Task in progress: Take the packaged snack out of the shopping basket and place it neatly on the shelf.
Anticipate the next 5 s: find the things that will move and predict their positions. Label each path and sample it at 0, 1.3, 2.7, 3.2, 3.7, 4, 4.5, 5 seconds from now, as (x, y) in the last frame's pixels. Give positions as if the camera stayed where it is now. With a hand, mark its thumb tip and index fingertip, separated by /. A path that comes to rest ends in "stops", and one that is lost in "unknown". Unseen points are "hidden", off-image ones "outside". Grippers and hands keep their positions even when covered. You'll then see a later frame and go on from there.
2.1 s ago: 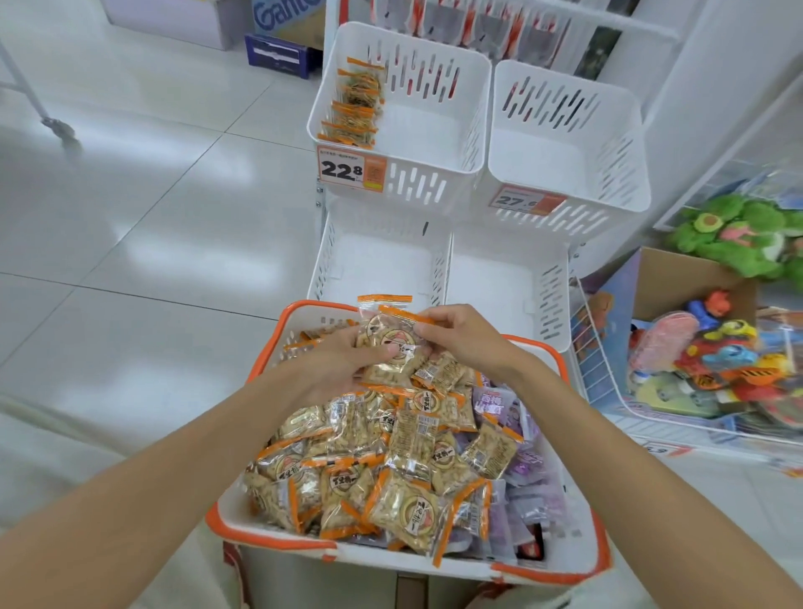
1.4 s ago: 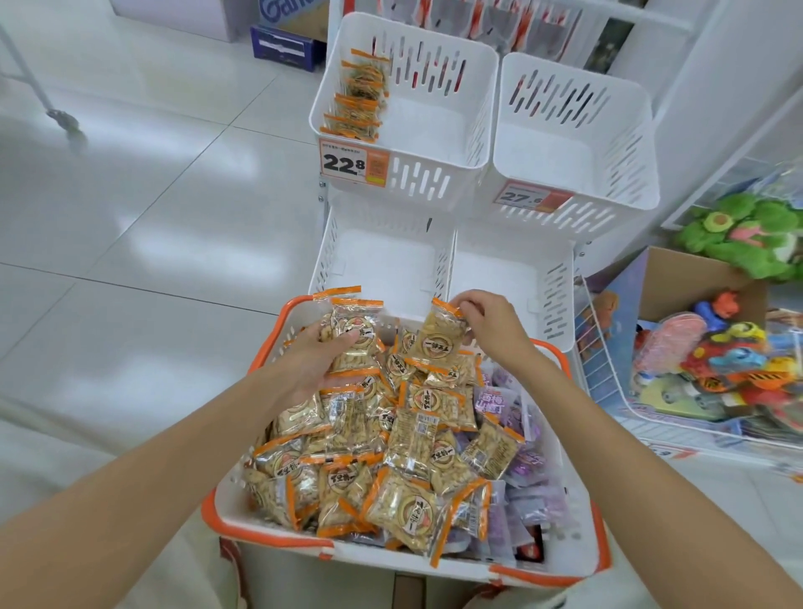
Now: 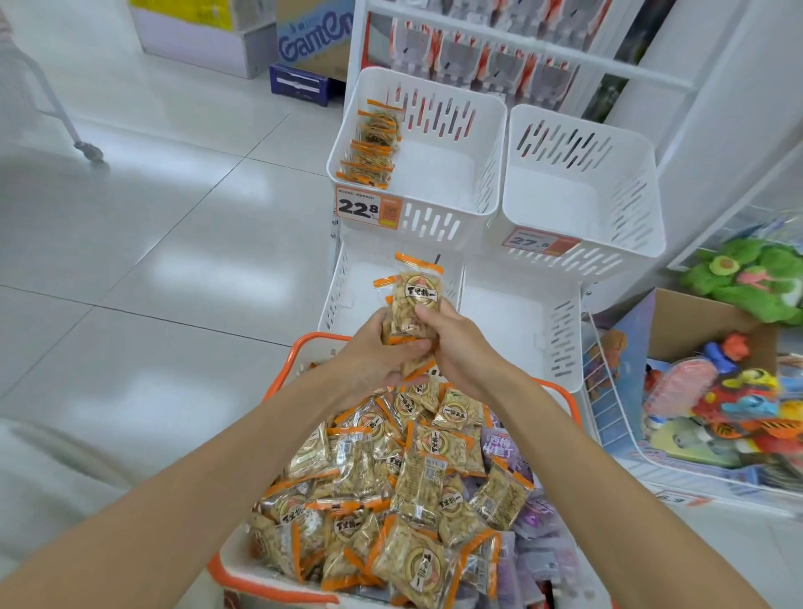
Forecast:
bunch of orange-edged snack packets: (413, 303) (415, 195) hidden hidden hidden hidden hidden hidden
bunch of orange-edged snack packets: hidden hidden hidden hidden (385, 370) (379, 368) (382, 362) (358, 371)
left hand: (432, 351)/(420, 317) (372, 164)/(353, 117) (388, 378)/(388, 365) (415, 391)/(410, 379) (418, 388)/(388, 384) (406, 385)/(391, 381) (401, 375)/(392, 374) (366, 379)/(363, 361)
right hand: (413, 310)/(407, 300) (410, 185)/(417, 206) (445, 450)/(433, 445) (471, 437)/(472, 418) (456, 425)/(446, 385) (466, 457)/(469, 415) (425, 355)/(408, 371) (433, 402)/(431, 393)

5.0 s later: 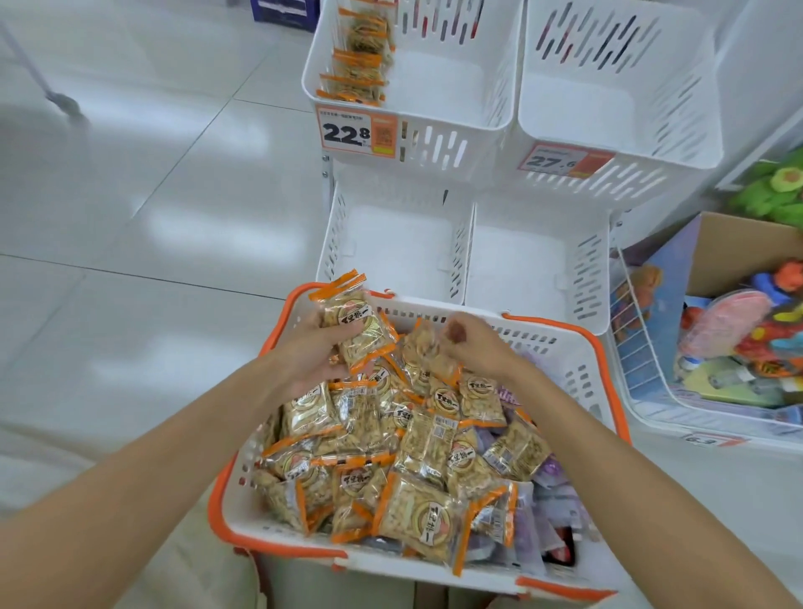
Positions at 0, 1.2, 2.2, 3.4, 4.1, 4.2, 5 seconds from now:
bunch of orange-edged snack packets: (355, 320) (436, 9) (393, 86) stops
bunch of orange-edged snack packets: hidden hidden hidden (358, 335) (328, 287) (306, 285) (307, 299)
left hand: (365, 329)/(362, 310) (388, 26)/outside (352, 61)/(324, 7) (354, 315)/(358, 306) (330, 304)/(320, 306) (305, 302)/(294, 300) (307, 301)/(300, 288)
right hand: (442, 351)/(440, 341) (437, 23)/outside (377, 94)/(390, 81) (436, 344)/(452, 331) (377, 295)/(383, 316) (372, 312)/(379, 331) (382, 325)/(395, 347)

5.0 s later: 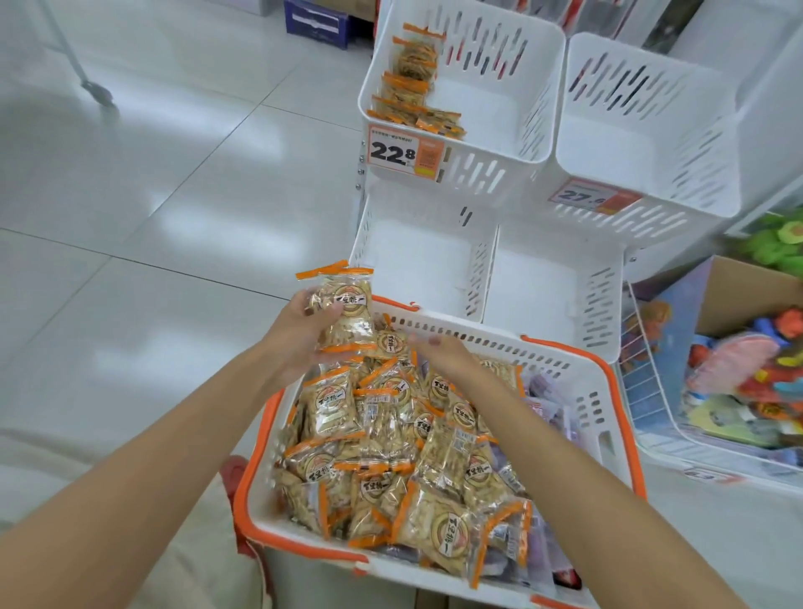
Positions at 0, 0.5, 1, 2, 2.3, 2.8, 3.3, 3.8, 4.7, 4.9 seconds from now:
bunch of orange-edged snack packets: (343, 305) (341, 301) (427, 229) (440, 105) (445, 105) (446, 92) stops
bunch of orange-edged snack packets: hidden hidden hidden hidden hidden hidden hidden (408, 359) (412, 340) (395, 333)
left hand: (344, 307)/(335, 294) (342, 297)/(343, 289) (443, 224)/(431, 211) (415, 75)/(410, 26) (417, 74)/(408, 25) (403, 74)/(385, 38) (428, 283)/(425, 270) (409, 362)/(411, 348) (446, 364)/(410, 338) (428, 345)/(403, 323)
right hand: (409, 337)/(417, 359) (444, 296)/(433, 295) (429, 228)/(432, 219) (443, 94)/(448, 97) (429, 107)/(442, 90) (439, 105)/(455, 75) (478, 318)/(479, 296) (479, 432)/(478, 380) (469, 415)/(480, 418) (497, 350)/(494, 344)

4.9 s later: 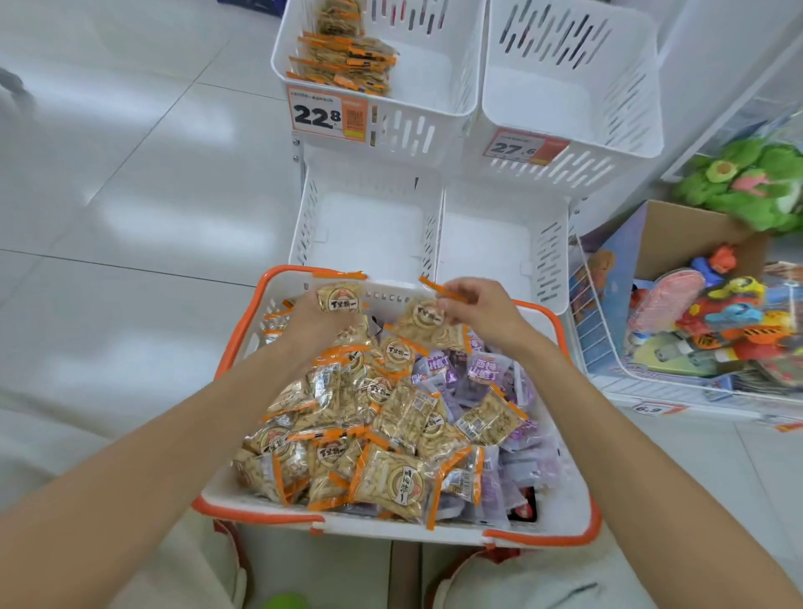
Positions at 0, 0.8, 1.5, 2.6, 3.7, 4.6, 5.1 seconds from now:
bunch of orange-edged snack packets: (339, 301) (350, 322) (363, 305) (372, 205) (375, 16) (369, 8) (371, 16)
left hand: (371, 309)/(347, 291) (361, 319)/(350, 298) (367, 286)/(373, 281) (392, 221)/(383, 204) (333, 23)/outside (326, 16)/outside (326, 11)/outside
right hand: (439, 307)/(436, 302) (417, 333)/(424, 326) (382, 315)/(391, 294) (376, 180)/(388, 149) (370, 33)/(383, 17) (355, 35)/outside (365, 50)/(376, 11)

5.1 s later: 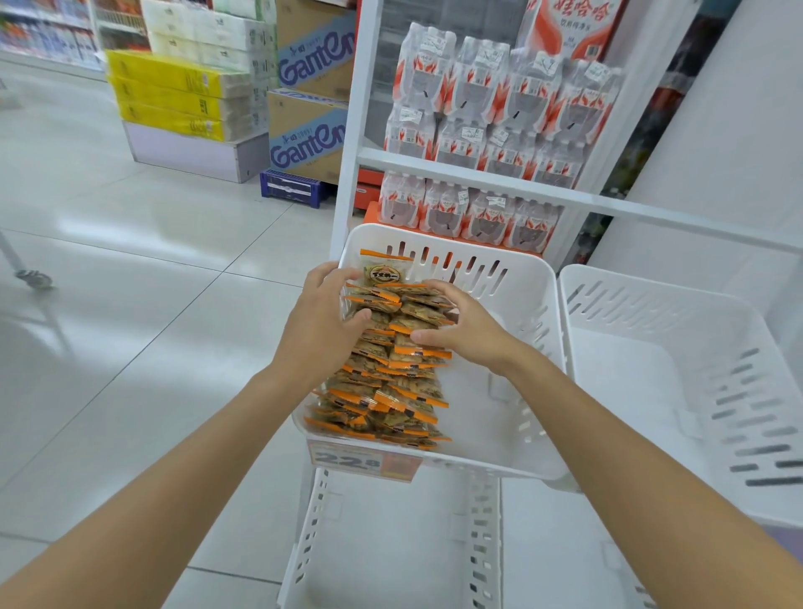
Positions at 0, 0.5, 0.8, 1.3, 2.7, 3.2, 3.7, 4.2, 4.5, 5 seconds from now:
bunch of orange-edged snack packets: hidden hidden hidden hidden outside outside outside outside outside (506, 478)
left hand: (368, 307)/(360, 267) (366, 306)/(358, 268) (366, 304)/(358, 267) (363, 303)/(354, 265) outside outside outside outside outside (517, 557)/(507, 501)
right hand: (410, 333)/(421, 284) (425, 341)/(431, 279) (406, 282)/(421, 273) (437, 290)/(433, 283) outside outside outside outside outside (539, 529)/(507, 421)

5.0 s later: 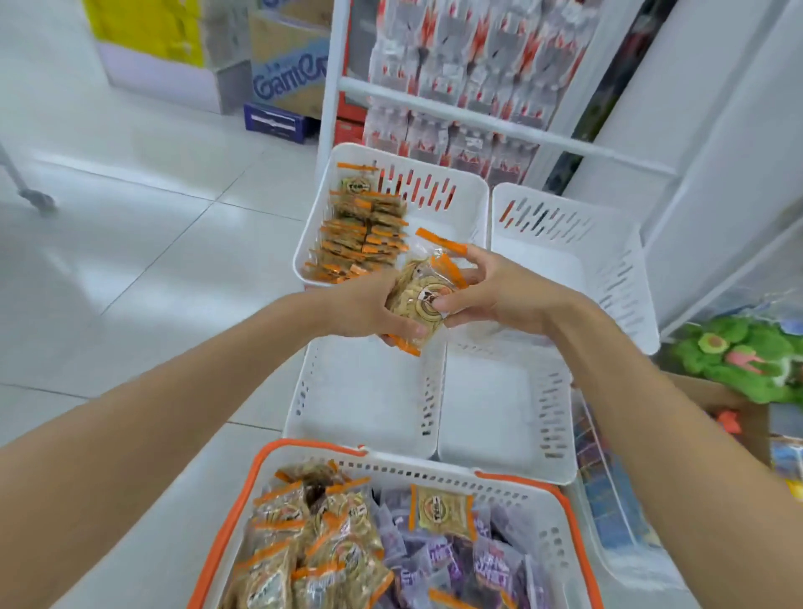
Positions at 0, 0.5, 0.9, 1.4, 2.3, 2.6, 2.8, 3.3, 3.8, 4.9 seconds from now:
bunch of orange-edged snack packets: (442, 511) hidden hidden hidden (428, 516) (385, 527) (297, 514) (278, 509) (361, 476) (417, 277)
left hand: (427, 334)/(426, 311) (368, 266)/(361, 234) (368, 262)/(361, 238) (366, 261)/(360, 241) (350, 521)/(350, 503) (369, 522)/(371, 510) (322, 507)/(324, 491) (313, 515)/(303, 481) (382, 527)/(366, 435) (389, 288)/(372, 221)
right hand: (436, 310)/(427, 262) (428, 302)/(432, 284) (412, 302)/(410, 294) (409, 301)/(406, 292) (427, 538)/(422, 503) (386, 508)/(384, 542) (368, 509)/(364, 494) (376, 478)/(407, 441) (364, 466)/(386, 389) (401, 286)/(405, 271)

